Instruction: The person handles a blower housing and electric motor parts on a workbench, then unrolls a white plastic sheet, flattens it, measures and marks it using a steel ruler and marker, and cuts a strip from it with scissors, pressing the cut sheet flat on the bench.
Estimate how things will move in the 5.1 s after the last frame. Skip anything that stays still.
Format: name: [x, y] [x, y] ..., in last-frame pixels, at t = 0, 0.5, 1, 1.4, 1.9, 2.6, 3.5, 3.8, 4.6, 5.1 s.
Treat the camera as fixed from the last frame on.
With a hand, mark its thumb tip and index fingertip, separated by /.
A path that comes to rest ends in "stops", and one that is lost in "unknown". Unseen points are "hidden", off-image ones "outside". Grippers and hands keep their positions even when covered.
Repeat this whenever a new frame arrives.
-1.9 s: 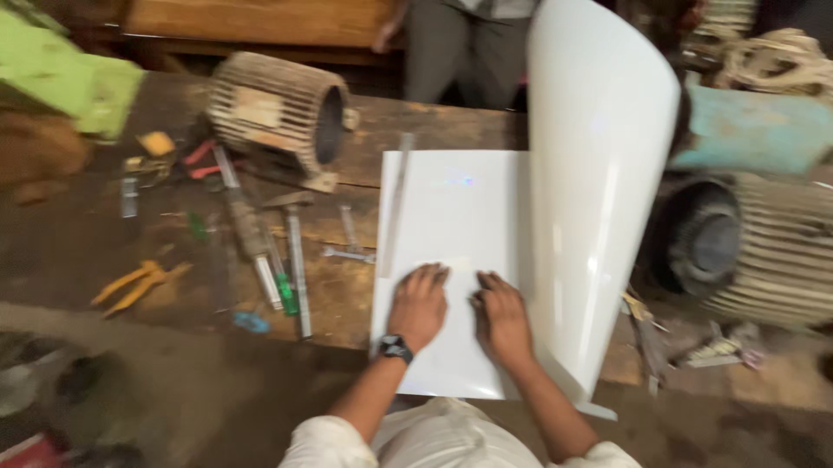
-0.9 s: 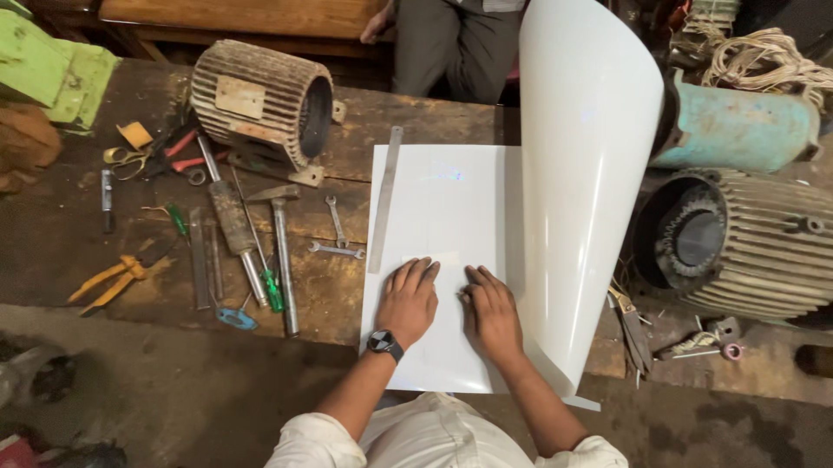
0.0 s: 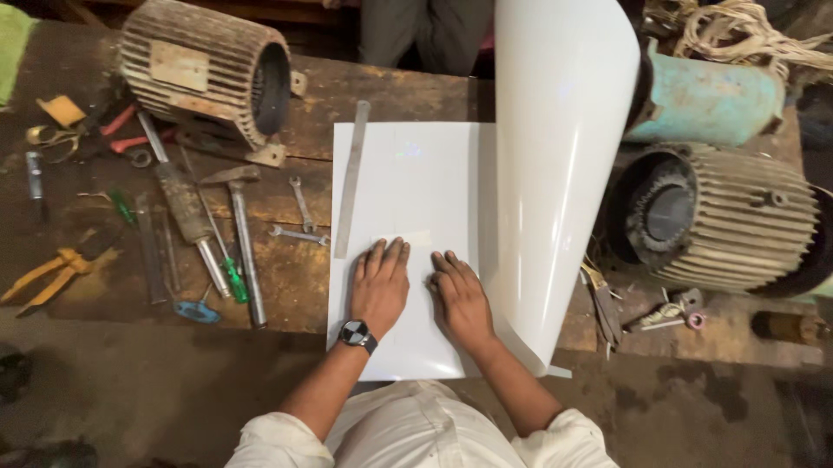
small off-white template strip: [406, 239] [416, 166] [414, 148] [413, 148] [413, 149] [421, 152] [419, 153] [410, 199] [412, 242] [416, 228]
short marking pencil: [432, 282] [426, 297] [425, 295] [424, 295] [455, 257] [451, 150] [452, 159] [465, 281] [447, 283] [448, 283]
left hand: [405, 275]/[404, 245] [418, 192]/[416, 164] [420, 175]/[413, 145] [419, 176]/[412, 147] [420, 178]/[412, 150] [423, 176]/[436, 141] [425, 173]/[435, 138] [409, 224]/[422, 187] [404, 268]/[399, 240] [413, 258]/[408, 227]
right hand: [435, 287]/[436, 277] [429, 300]/[430, 291] [429, 298]/[430, 292] [429, 299]/[429, 292] [464, 262]/[462, 256] [450, 148]/[453, 143] [450, 160]/[452, 156] [471, 283]/[464, 271] [450, 286]/[448, 277] [452, 287]/[450, 279]

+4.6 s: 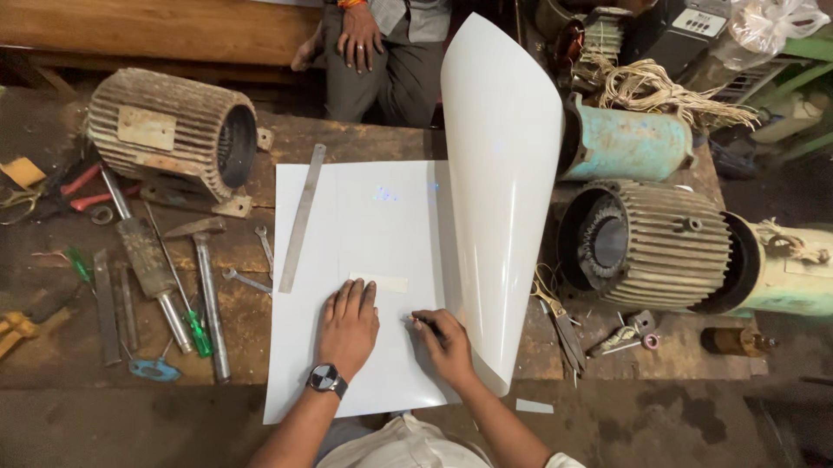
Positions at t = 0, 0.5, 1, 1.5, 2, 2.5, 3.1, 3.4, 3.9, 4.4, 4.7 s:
large curled white plastic sheet: [436, 247] [436, 247] [436, 247] [436, 247] [436, 247] [436, 247] [436, 247] [429, 243] [424, 229] [423, 240] [420, 236]
small off-white template strip: [380, 283] [383, 269] [374, 261] [371, 265] [372, 264] [372, 266] [359, 266] [313, 262] [348, 307] [367, 355] [367, 355]
short marking pencil: [415, 321] [416, 322] [420, 321] [420, 320] [423, 307] [401, 260] [423, 299] [432, 338] [420, 314] [429, 321] [429, 339]
left hand: [373, 309]/[367, 282] [382, 299]/[375, 269] [382, 291]/[367, 260] [382, 292]/[364, 264] [381, 290]/[372, 261] [385, 290]/[393, 253] [376, 286]/[380, 255] [328, 282]/[323, 251] [365, 332]/[358, 300] [384, 389]/[371, 355] [379, 390]/[370, 355]
right hand: [419, 324]/[416, 315] [421, 325]/[419, 317] [421, 323]/[420, 315] [422, 324]/[421, 315] [425, 309]/[424, 303] [402, 259]/[403, 253] [427, 308]/[420, 294] [437, 346]/[432, 334] [423, 316]/[421, 307] [431, 325]/[429, 316] [433, 341]/[430, 334]

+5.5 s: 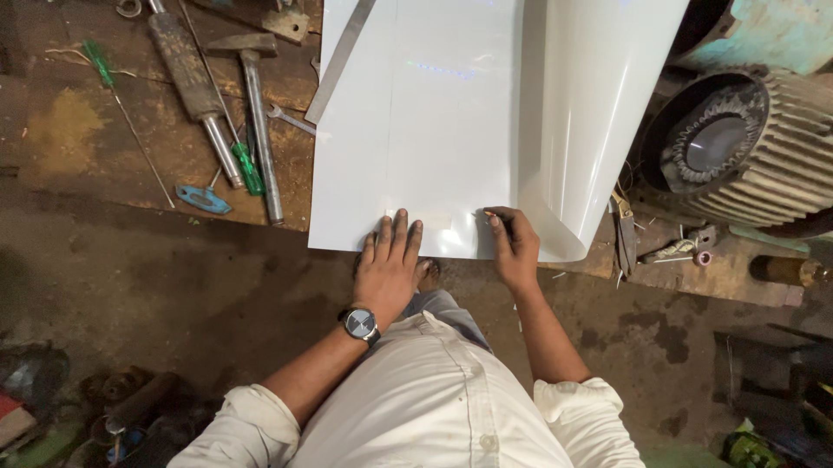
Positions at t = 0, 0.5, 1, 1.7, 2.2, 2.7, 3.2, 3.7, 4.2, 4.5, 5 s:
steel ruler: [344, 49] [344, 49] [344, 49] [344, 49] [377, 23] [441, 148] [445, 168] stops
small off-white template strip: [416, 218] [418, 220] [421, 222] [357, 191] [349, 171] [340, 151] stops
short marking pencil: [489, 216] [489, 216] [464, 220] [497, 206] [486, 210] [484, 215] [477, 216] stops
left hand: [427, 264]/[416, 222] [430, 261]/[416, 221] [433, 259]/[442, 213] [408, 233]/[399, 187] [394, 79]/[379, 38] [440, 158]/[442, 122] [443, 196]/[444, 126] [433, 203]/[442, 126] stops
right hand: [494, 217]/[492, 213] [492, 219]/[491, 211] [465, 226]/[467, 217] [494, 211]/[496, 204] [489, 213]/[493, 195] [471, 223]/[489, 209] [443, 248]/[485, 217] stops

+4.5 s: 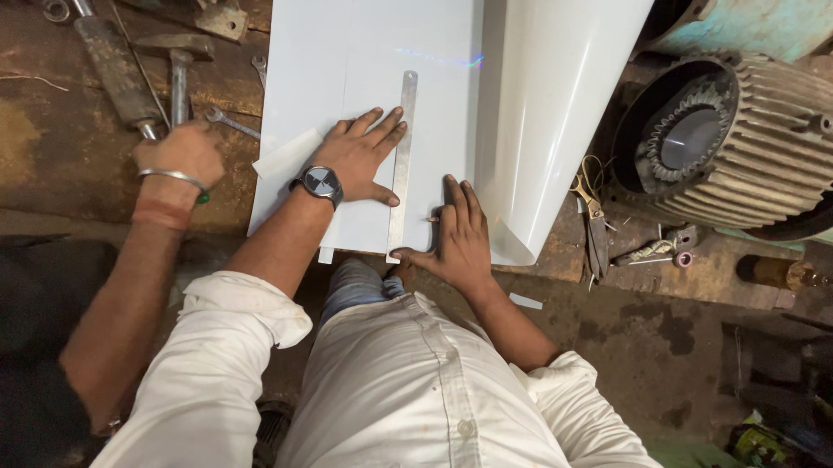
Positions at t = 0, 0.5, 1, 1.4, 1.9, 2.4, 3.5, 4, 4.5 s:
steel ruler: [402, 166] [402, 166] [405, 166] [403, 167] [403, 167] [403, 166] [404, 167] [396, 99] [404, 74]
short marking pencil: [435, 217] [435, 217] [437, 216] [434, 217] [435, 221] [416, 199] [419, 162] [420, 174] [401, 182]
left hand: [392, 207]/[400, 125] [391, 208]/[399, 125] [395, 207]/[402, 124] [393, 211]/[402, 124] [392, 213]/[400, 123] [394, 212]/[403, 122] [397, 216]/[405, 131] [399, 147]/[400, 53] [404, 124]/[401, 27]
right hand: [395, 254]/[443, 219] [395, 254]/[442, 218] [397, 252]/[443, 218] [397, 253]/[444, 217] [419, 236]/[441, 213] [420, 211]/[421, 202] [423, 164]/[425, 156] [419, 183]/[419, 172] [406, 191]/[406, 182]

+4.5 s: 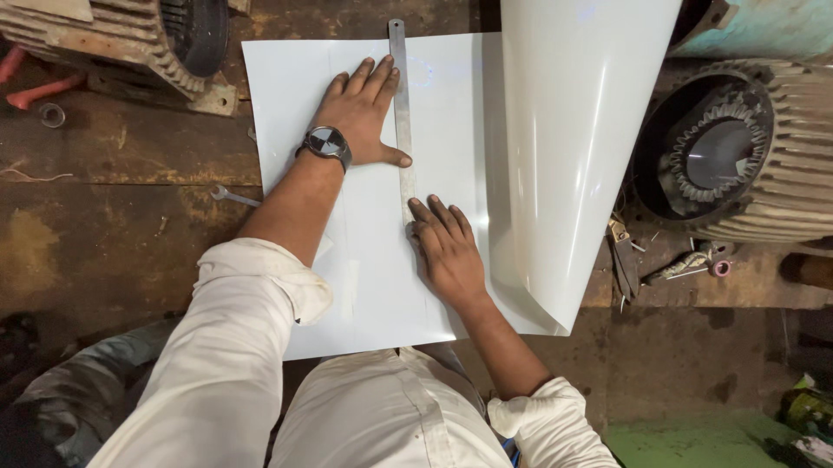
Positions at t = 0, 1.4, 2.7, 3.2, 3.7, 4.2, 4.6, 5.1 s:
large curled white plastic sheet: [463, 166] [463, 166] [463, 166] [463, 166] [463, 166] [463, 166] [463, 166] [448, 203]
steel ruler: [404, 124] [404, 123] [402, 121] [403, 122] [372, 130] [317, 195] stops
short marking pencil: [414, 230] [437, 201] [410, 61] [415, 89] [455, 241] [422, 304] hidden hidden
brass-handled scissors: [621, 254] [621, 254] [621, 254] [621, 254] [621, 254] [621, 254] [618, 248] [632, 239]
left hand: [409, 167]/[393, 69] [403, 179]/[393, 69] [405, 183]/[397, 79] [404, 177]/[399, 72] [381, 185]/[361, 79] [407, 310]/[410, 296] [338, 274]/[315, 267] [339, 324]/[334, 333]
right hand: [420, 238]/[419, 230] [444, 215]/[437, 195] [409, 61]/[408, 48] [414, 93]/[415, 89] [455, 246]/[456, 236] [430, 312]/[429, 300] [612, 237]/[633, 228] [619, 260]/[650, 246]

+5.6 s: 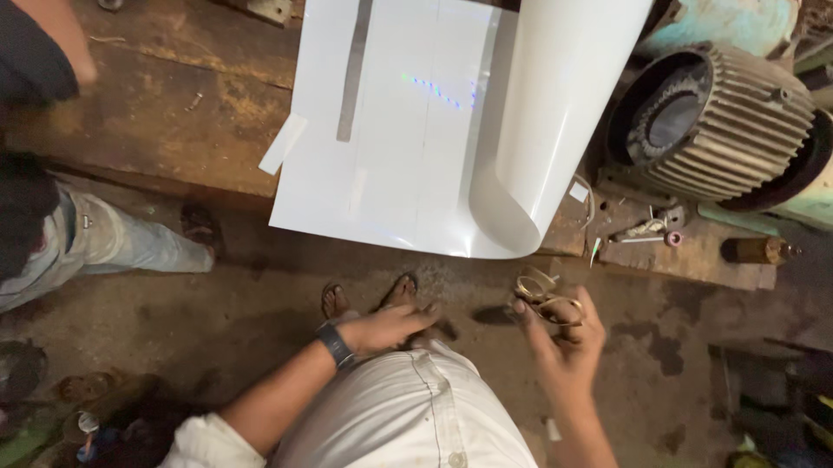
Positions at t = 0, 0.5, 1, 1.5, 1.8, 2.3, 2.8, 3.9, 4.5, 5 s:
large curled white plastic sheet: [453, 114] [453, 114] [442, 130] [445, 140] [444, 142] [442, 143] [442, 141] [437, 130] [440, 119] [441, 117]
brass-handled scissors: [536, 302] [442, 307] [429, 344] [417, 300] [416, 301] [418, 285] [417, 276] [422, 229] [423, 196] [426, 174]
left hand: [432, 305]/[432, 329] [433, 274]/[432, 287] [400, 241]/[401, 252] [404, 239]/[402, 249] [404, 239]/[404, 247] [401, 243]/[404, 244] [400, 249]/[402, 252] stops
right hand: [522, 311]/[528, 302] [474, 363]/[454, 352] [428, 369]/[422, 380] [408, 326]/[404, 344] [406, 327]/[404, 345] [408, 311]/[406, 332] [406, 297]/[406, 317] [410, 247]/[410, 269] [410, 212]/[414, 239] [410, 188]/[413, 214]

